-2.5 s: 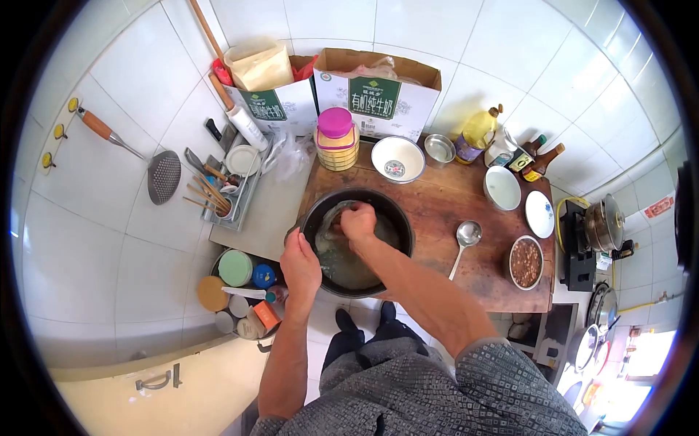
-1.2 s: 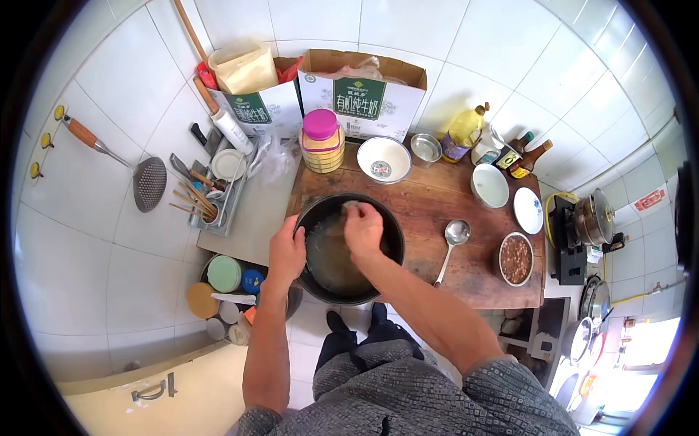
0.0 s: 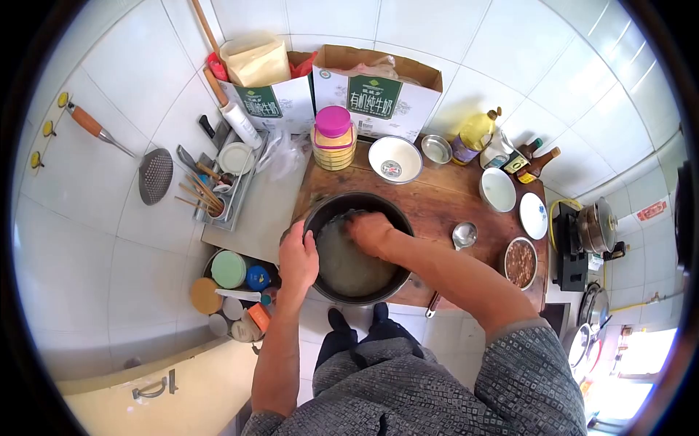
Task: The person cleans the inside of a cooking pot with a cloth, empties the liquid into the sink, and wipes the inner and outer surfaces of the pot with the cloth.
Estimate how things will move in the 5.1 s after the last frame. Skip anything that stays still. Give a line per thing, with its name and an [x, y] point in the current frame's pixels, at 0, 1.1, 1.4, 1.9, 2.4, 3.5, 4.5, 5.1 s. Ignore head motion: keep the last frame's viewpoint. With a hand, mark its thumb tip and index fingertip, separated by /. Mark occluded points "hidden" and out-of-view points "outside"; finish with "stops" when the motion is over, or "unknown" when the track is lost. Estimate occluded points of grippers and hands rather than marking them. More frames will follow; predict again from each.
beige dishcloth: [347, 221] [368, 216] [326, 222] [352, 210] [325, 275] hidden hidden hidden
right hand: [359, 238]/[354, 231] [367, 217]/[370, 218] [336, 213]/[339, 216] [359, 203]/[358, 207] [337, 283]/[330, 279] [358, 278]/[360, 279] [358, 284]/[356, 282] [371, 256]/[363, 249]

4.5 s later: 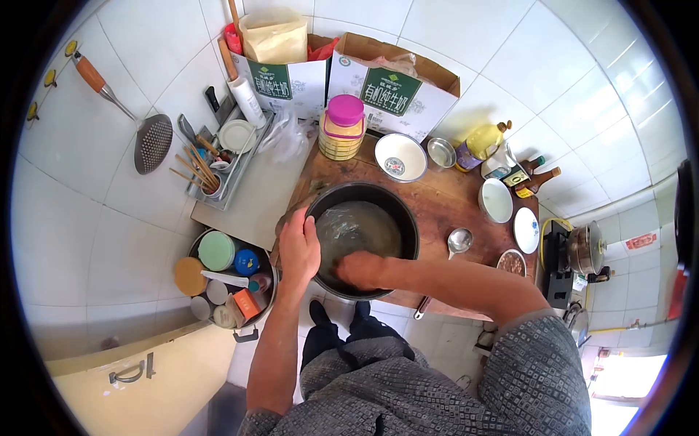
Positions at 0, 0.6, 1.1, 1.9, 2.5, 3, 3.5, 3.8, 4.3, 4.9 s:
beige dishcloth: hidden hidden [347, 238] hidden hidden [340, 269] [320, 233] [316, 238] [313, 258] [313, 231]
left hand: [310, 218]/[311, 210] [311, 219]/[310, 209] [311, 219]/[311, 209] [308, 220]/[308, 210] [310, 219]/[310, 205] [307, 219]/[309, 207] [304, 260]/[301, 254] [308, 209]/[321, 204] [306, 202]/[312, 197] [317, 196]/[321, 200]
right hand: [353, 278]/[351, 277] [368, 251]/[360, 243] [366, 252]/[357, 238] [372, 235]/[369, 234] [329, 241]/[327, 237] [353, 283]/[350, 279] [320, 238]/[323, 227] [316, 236]/[318, 226] [309, 252]/[309, 239] [316, 228]/[318, 218]

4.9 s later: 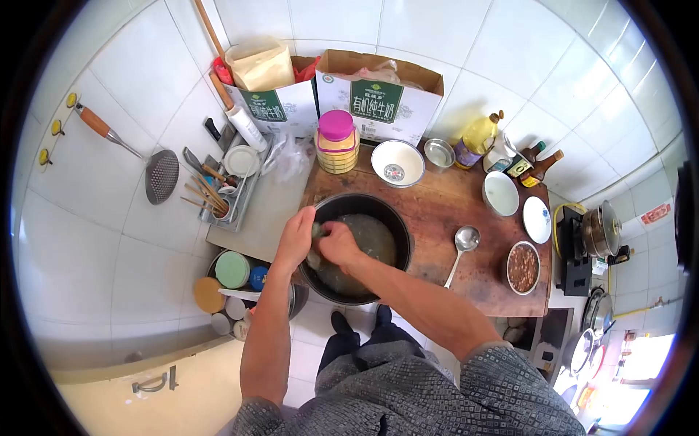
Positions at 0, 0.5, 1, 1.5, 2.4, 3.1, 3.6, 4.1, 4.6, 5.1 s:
beige dishcloth: [316, 243] [321, 227] [351, 234] [325, 267] [350, 219] [362, 219] [323, 224] hidden hidden hidden
left hand: [312, 211]/[318, 213] [307, 216]/[312, 217] [308, 217]/[312, 221] [307, 216]/[312, 220] [310, 220]/[314, 215] [310, 220]/[314, 216] [311, 220]/[314, 214] [309, 220]/[310, 214] [310, 230]/[312, 215] [312, 233]/[313, 215]
right hand: [317, 241]/[320, 231] [323, 225]/[329, 220] [359, 256]/[356, 253] [335, 284]/[330, 276] [352, 213]/[350, 216] [367, 216]/[365, 215] [323, 235]/[325, 227] [388, 268]/[386, 265] [331, 267]/[332, 263] [391, 263]/[389, 259]

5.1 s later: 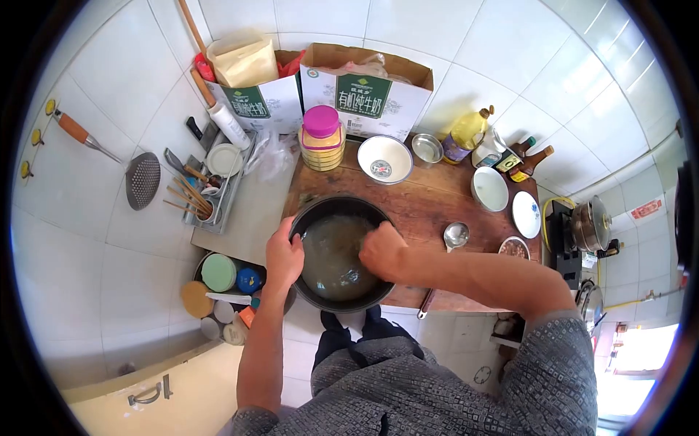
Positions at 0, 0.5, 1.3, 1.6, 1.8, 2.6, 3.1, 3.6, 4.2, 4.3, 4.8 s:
metal cooking pot with black interior: [342, 253] [344, 254] [346, 253] [344, 254] [344, 253] [343, 252] [342, 253] [353, 269] [462, 314] [496, 341] [539, 391]
left hand: [298, 236]/[298, 217] [296, 238]/[295, 220] [297, 236]/[296, 220] [295, 238]/[293, 223] [296, 236]/[293, 219] [297, 240]/[284, 247] [297, 260]/[300, 265] [295, 269]/[306, 255] [435, 315]/[432, 308] [477, 345]/[479, 337] [537, 383]/[532, 385]
right hand: [381, 264]/[378, 260] [324, 274]/[324, 268] [323, 275]/[325, 275] [351, 243]/[352, 240] [362, 276]/[361, 276] [353, 273]/[353, 272] [357, 247]/[356, 245] [311, 274]/[312, 270] [464, 336]/[464, 330] [471, 359]/[471, 353] [548, 370]/[546, 364]

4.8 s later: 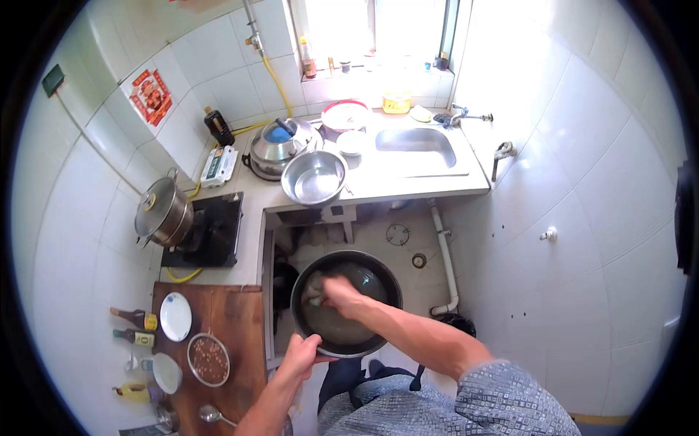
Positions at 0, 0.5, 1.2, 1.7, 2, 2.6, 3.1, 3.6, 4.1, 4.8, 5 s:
metal cooking pot with black interior: [346, 303] [375, 182] [391, 120] [392, 115] [392, 112] [393, 101] [402, 87] [407, 83] stops
beige dishcloth: [315, 289] [368, 175] [410, 107] [422, 129] [423, 143] [422, 150] hidden hidden hidden hidden hidden
left hand: [320, 337]/[331, 331] [351, 205]/[354, 198] [379, 132]/[375, 131] [379, 122]/[362, 115] [378, 122]/[364, 108] [380, 115]/[371, 95] [385, 101]/[380, 79] stops
right hand: [318, 281]/[310, 284] [387, 152]/[365, 159] [404, 99]/[402, 102] [425, 120]/[420, 125] [421, 137]/[420, 139] [420, 145]/[418, 143] [421, 133]/[421, 136] [422, 131]/[421, 134] [438, 145]/[437, 148] stops

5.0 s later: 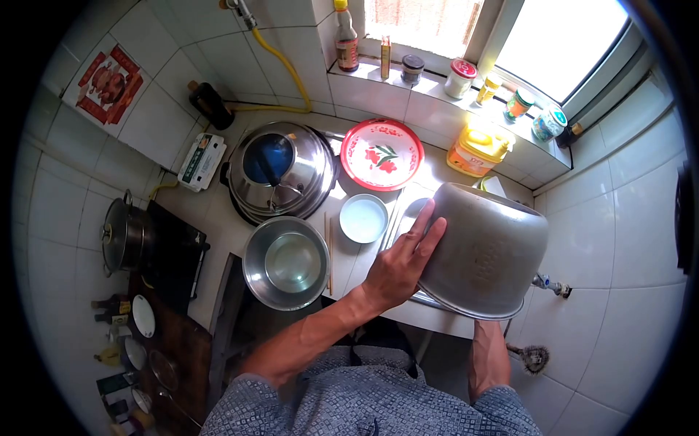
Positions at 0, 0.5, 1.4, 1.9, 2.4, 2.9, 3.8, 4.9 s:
metal cooking pot with black interior: [483, 251] [453, 210] [332, 122] [278, 181] [284, 189] [311, 171] [413, 182] [388, 184]
beige dishcloth: hidden [438, 283] [407, 235] [404, 195] [407, 202] [440, 232] [491, 319] [502, 309]
red and white floral basin: [381, 155] [381, 155] [382, 155] [382, 155] [383, 160] [419, 181] [474, 250] [479, 233]
left hand: [419, 253]/[439, 217] [400, 245]/[385, 197] [298, 190]/[310, 180] [263, 239]/[269, 223] [269, 244]/[278, 231] [295, 223]/[304, 213] [388, 209]/[379, 195] [365, 221]/[373, 214]
right hand: [482, 284]/[478, 284] [439, 258]/[435, 258] [405, 208]/[399, 214] [400, 177]/[393, 184] [407, 180]/[401, 180] [443, 211]/[439, 206] [498, 295]/[494, 287] [510, 281]/[506, 276]

